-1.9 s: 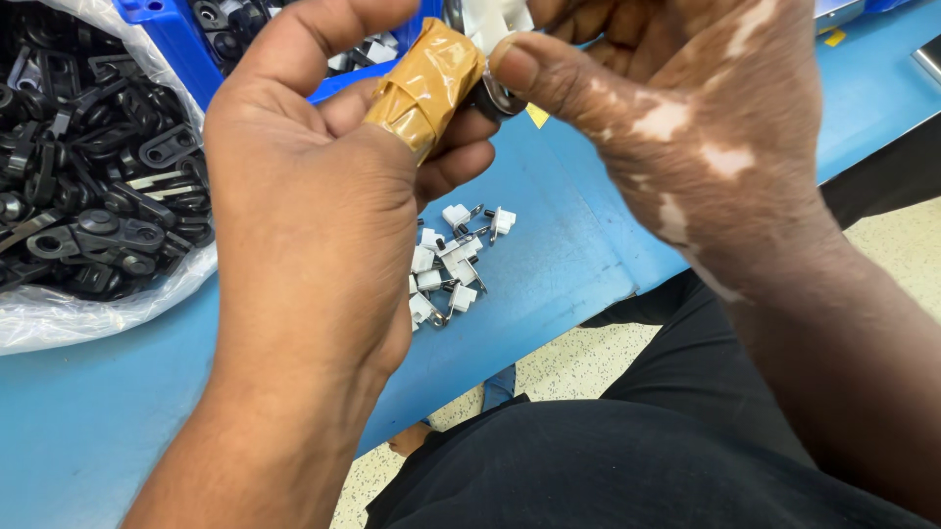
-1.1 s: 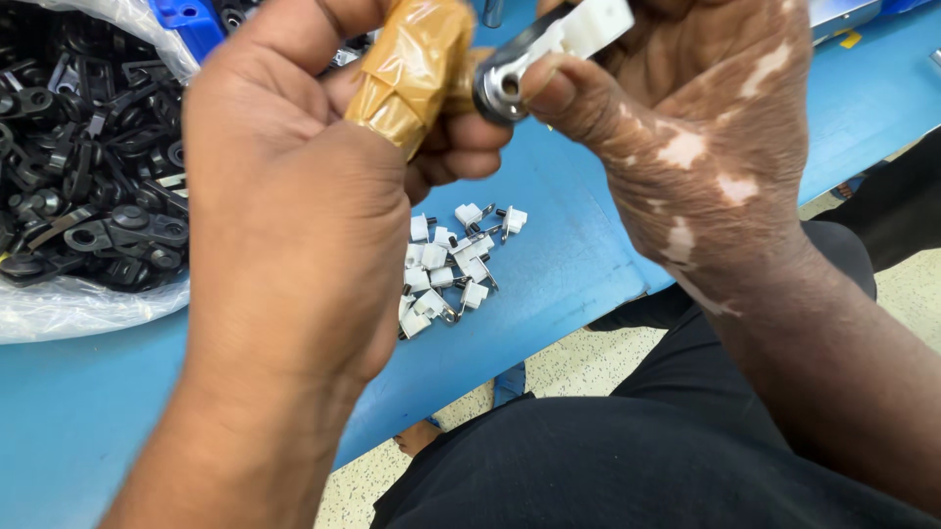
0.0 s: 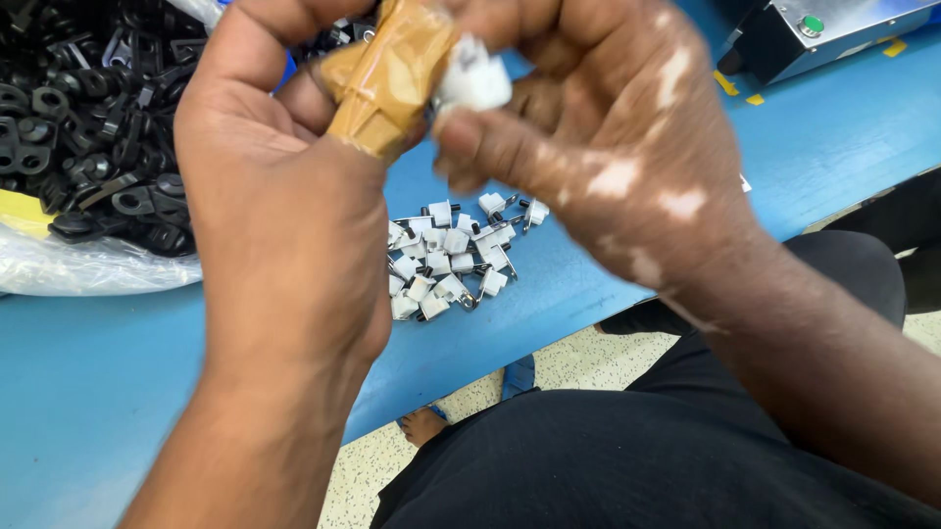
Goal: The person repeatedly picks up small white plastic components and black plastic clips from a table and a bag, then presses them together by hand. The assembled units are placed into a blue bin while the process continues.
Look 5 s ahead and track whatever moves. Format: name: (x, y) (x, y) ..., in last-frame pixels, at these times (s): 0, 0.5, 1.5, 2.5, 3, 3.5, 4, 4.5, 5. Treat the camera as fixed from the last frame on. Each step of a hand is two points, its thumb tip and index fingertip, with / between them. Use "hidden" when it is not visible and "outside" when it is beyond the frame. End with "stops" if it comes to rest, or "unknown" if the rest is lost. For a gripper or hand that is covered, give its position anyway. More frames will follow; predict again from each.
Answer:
white plastic switch: hidden hidden hidden hidden (483, 168) (528, 141) (511, 123) (525, 68) hidden
black oval clip: hidden hidden hidden hidden hidden hidden (445, 156) (468, 116) (466, 87)
left hand: (399, 100)/outside (429, 49)/(410, 2) (168, 184)/(143, 155) (76, 163)/(65, 115) (353, 214)/(347, 162) (424, 189)/(447, 122) (422, 157)/(445, 103) (439, 100)/(453, 80) (422, 63)/(448, 56)
right hand: (459, 124)/(468, 50) (445, 165)/(509, 79) unknown

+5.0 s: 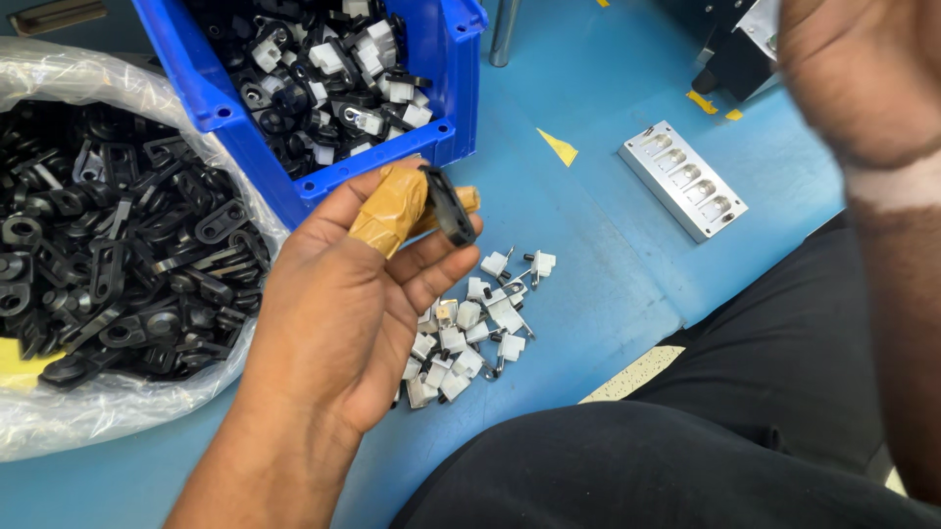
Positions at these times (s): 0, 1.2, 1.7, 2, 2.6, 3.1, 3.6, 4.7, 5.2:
white plastic switch: hidden (465, 183) (518, 163) (536, 153) (565, 122) (520, 162) (478, 198) (506, 189) (519, 326)
black oval clip: (448, 206) (482, 246) (500, 213) (517, 221) (503, 171) (450, 186) (450, 220) (478, 182) hidden
left hand: (399, 195)/(424, 177) (435, 238)/(433, 180) (468, 193)/(459, 154) (496, 165)/(475, 107) (453, 178)/(428, 141) (427, 180)/(401, 133) (426, 154)/(397, 82) (436, 205)/(427, 132) (391, 282)/(371, 235)
right hand: outside (485, 200)/(466, 160) (522, 205)/(538, 136) (517, 181)/(539, 124) (520, 175)/(526, 143) (485, 211)/(483, 164) (473, 220)/(487, 156) (492, 248)/(520, 148) (518, 326)/(489, 262)

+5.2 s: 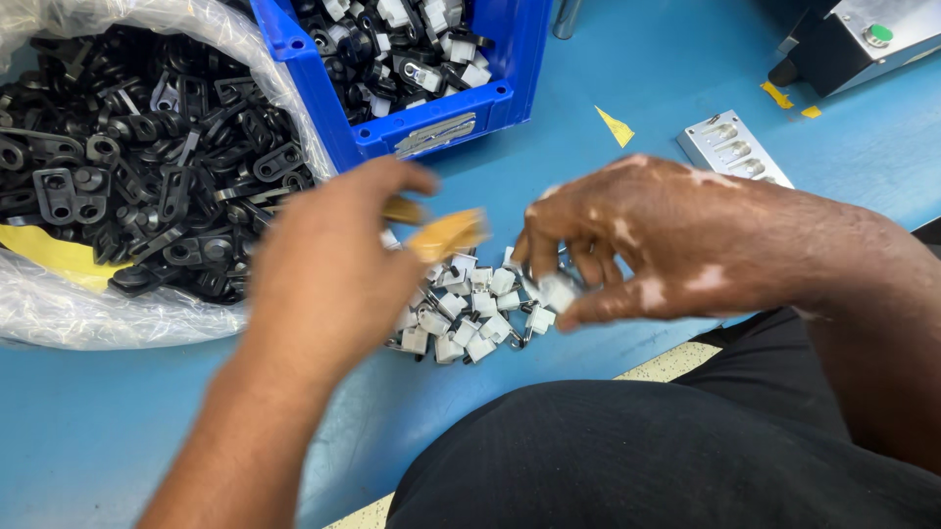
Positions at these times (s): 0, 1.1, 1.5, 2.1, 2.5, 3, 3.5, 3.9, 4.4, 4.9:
white plastic switch: hidden (526, 194) (506, 135) (523, 104) (524, 130) (598, 77) (592, 114) (541, 135) (555, 169) (565, 157)
black oval clip: hidden (476, 259) (456, 158) (475, 128) (489, 213) (506, 100) (517, 113) (498, 112) (554, 107) (565, 98)
left hand: (436, 231)/(422, 183) (481, 273)/(504, 227) (409, 188)/(464, 192) (475, 179)/(465, 69) (476, 135)/(458, 45) (455, 75)/outside (470, 131)/(451, 67) (477, 101)/(466, 26) (503, 149)/(491, 75) (546, 113)/(512, 45)
right hand: (556, 290)/(535, 225) (525, 227)/(518, 194) (521, 175)/(525, 111) (530, 143)/(529, 89) (525, 183)/(551, 87) (513, 130)/(537, 75) (522, 114)/(544, 75) (518, 187)/(566, 97) (505, 224)/(598, 129) (528, 224)/(602, 124)

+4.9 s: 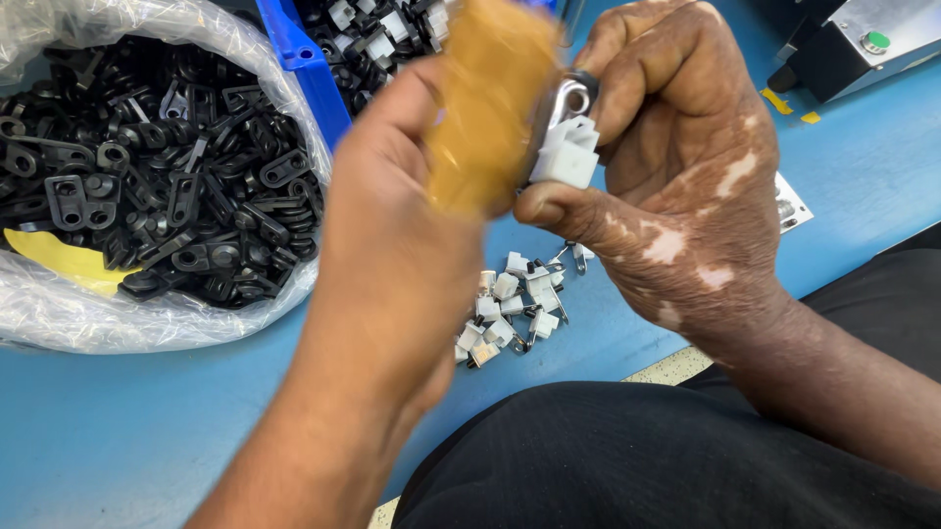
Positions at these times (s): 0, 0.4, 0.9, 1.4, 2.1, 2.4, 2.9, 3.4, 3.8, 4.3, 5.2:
white plastic switch: (566, 153) (521, 230) hidden hidden hidden hidden hidden hidden hidden hidden hidden
black oval clip: (566, 97) (501, 202) hidden hidden hidden hidden hidden hidden hidden hidden hidden
white plastic switch: (584, 253) (584, 253) (584, 253) (544, 210) (653, 160) (669, 181) (608, 206) (552, 236) (539, 238) (551, 252) (557, 201)
black oval clip: hidden hidden hidden (454, 208) (545, 360) (545, 360) (570, 246) (530, 258) (526, 275) (522, 301) (527, 272)
left hand: (548, 110)/(516, 46) (415, 139)/(448, 91) (237, 236)/(229, 200) (402, 231)/(411, 197) (523, 337)/(536, 307) (519, 361)/(558, 331) (533, 223)/(557, 201) (494, 238)/(512, 225) (463, 259)/(459, 208) (493, 239)/(487, 209) (480, 235)/(489, 180)
right hand: (531, 216)/(602, 121) (504, 274)/(527, 197) (586, 203)/(592, 170) (544, 234)/(531, 211) (654, 172)/(652, 141) (672, 191)/(665, 164) (612, 226)/(621, 174) (579, 245)/(570, 222) (568, 238)/(574, 214) (532, 264)/(551, 198) (574, 231)/(610, 162)

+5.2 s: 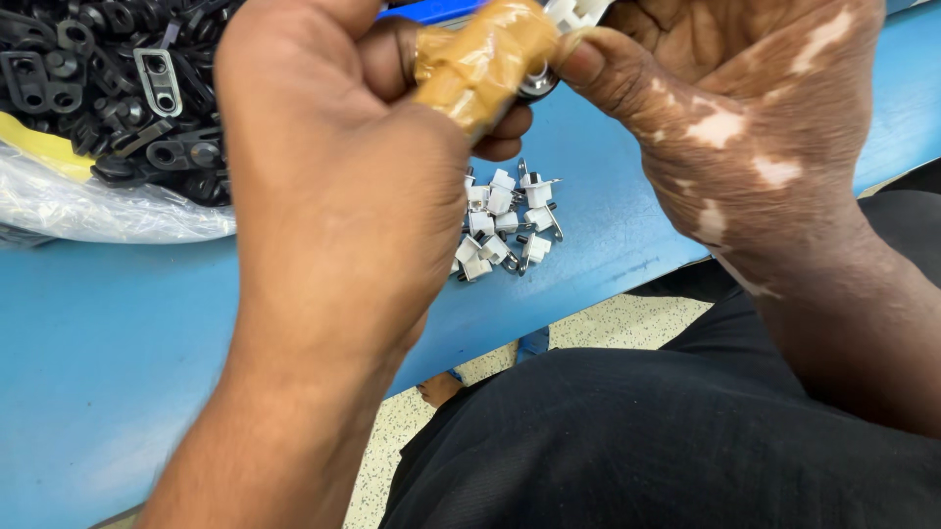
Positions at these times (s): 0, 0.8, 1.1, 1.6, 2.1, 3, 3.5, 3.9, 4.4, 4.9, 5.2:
white plastic switch: (579, 13) outside outside outside hidden hidden hidden hidden hidden hidden hidden
black oval clip: (537, 79) outside outside outside hidden hidden hidden hidden hidden hidden hidden
white plastic switch: (538, 194) (538, 194) (538, 194) (538, 194) (538, 194) (551, 51) hidden hidden hidden hidden hidden
black oval clip: hidden hidden hidden hidden hidden (526, 144) (540, 50) (624, 10) (590, 70) outside outside
left hand: (486, 59)/outside outside outside (516, 33)/outside (277, 69)/(267, 38) (498, 126)/(515, 108) (493, 84)/(541, 98) (600, 12)/outside outside outside outside
right hand: (590, 78)/outside (595, 7)/outside (577, 32)/outside (539, 55)/outside (622, 6)/outside (572, 120)/(545, 78) (613, 65)/outside outside (631, 28)/outside outside outside

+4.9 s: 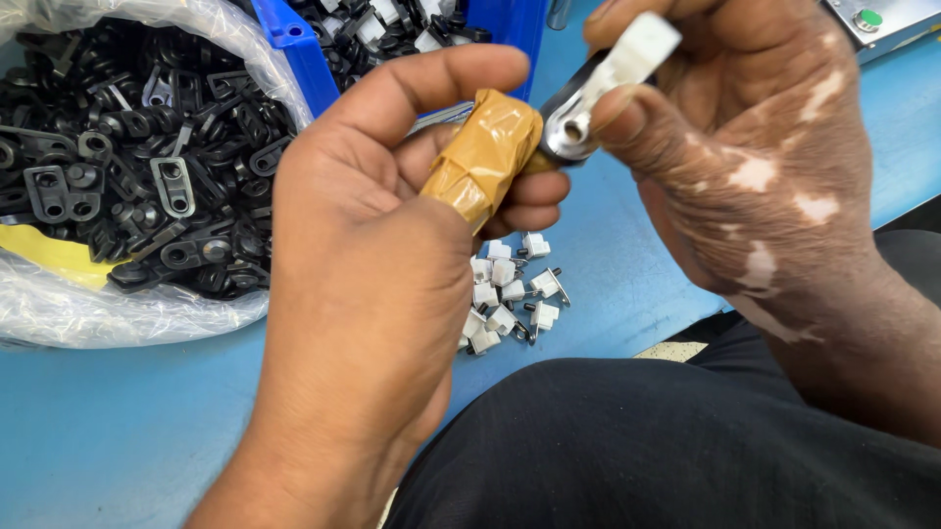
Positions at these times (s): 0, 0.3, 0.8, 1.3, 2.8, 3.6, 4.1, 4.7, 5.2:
white plastic switch: (632, 59) (641, 55) (682, 38) (582, 142) hidden hidden hidden hidden hidden
black oval clip: (570, 118) (575, 119) (585, 64) (540, 165) hidden hidden hidden hidden hidden
white plastic switch: hidden hidden hidden hidden hidden (512, 168) (545, 120) (556, 100) (571, 118)
black oval clip: hidden hidden hidden hidden hidden (485, 185) (476, 152) (552, 146) (543, 199)
left hand: (523, 141)/(518, 72) (547, 90)/(527, 29) (527, 101)/(500, 37) (517, 124)/(476, 38) (290, 209)/(288, 187) (451, 181)/(467, 141) (452, 174)/(495, 169) (534, 171)/(518, 91) (518, 153)/(517, 114)
right hand: (616, 127)/(615, 52) (596, 108)/(606, 40) (599, 76)/(615, 55) (564, 174)/(592, 85) (561, 124)/(556, 102) (528, 192)/(512, 159) (562, 157)/(563, 96) (568, 132)/(565, 89) (561, 167)/(580, 94)

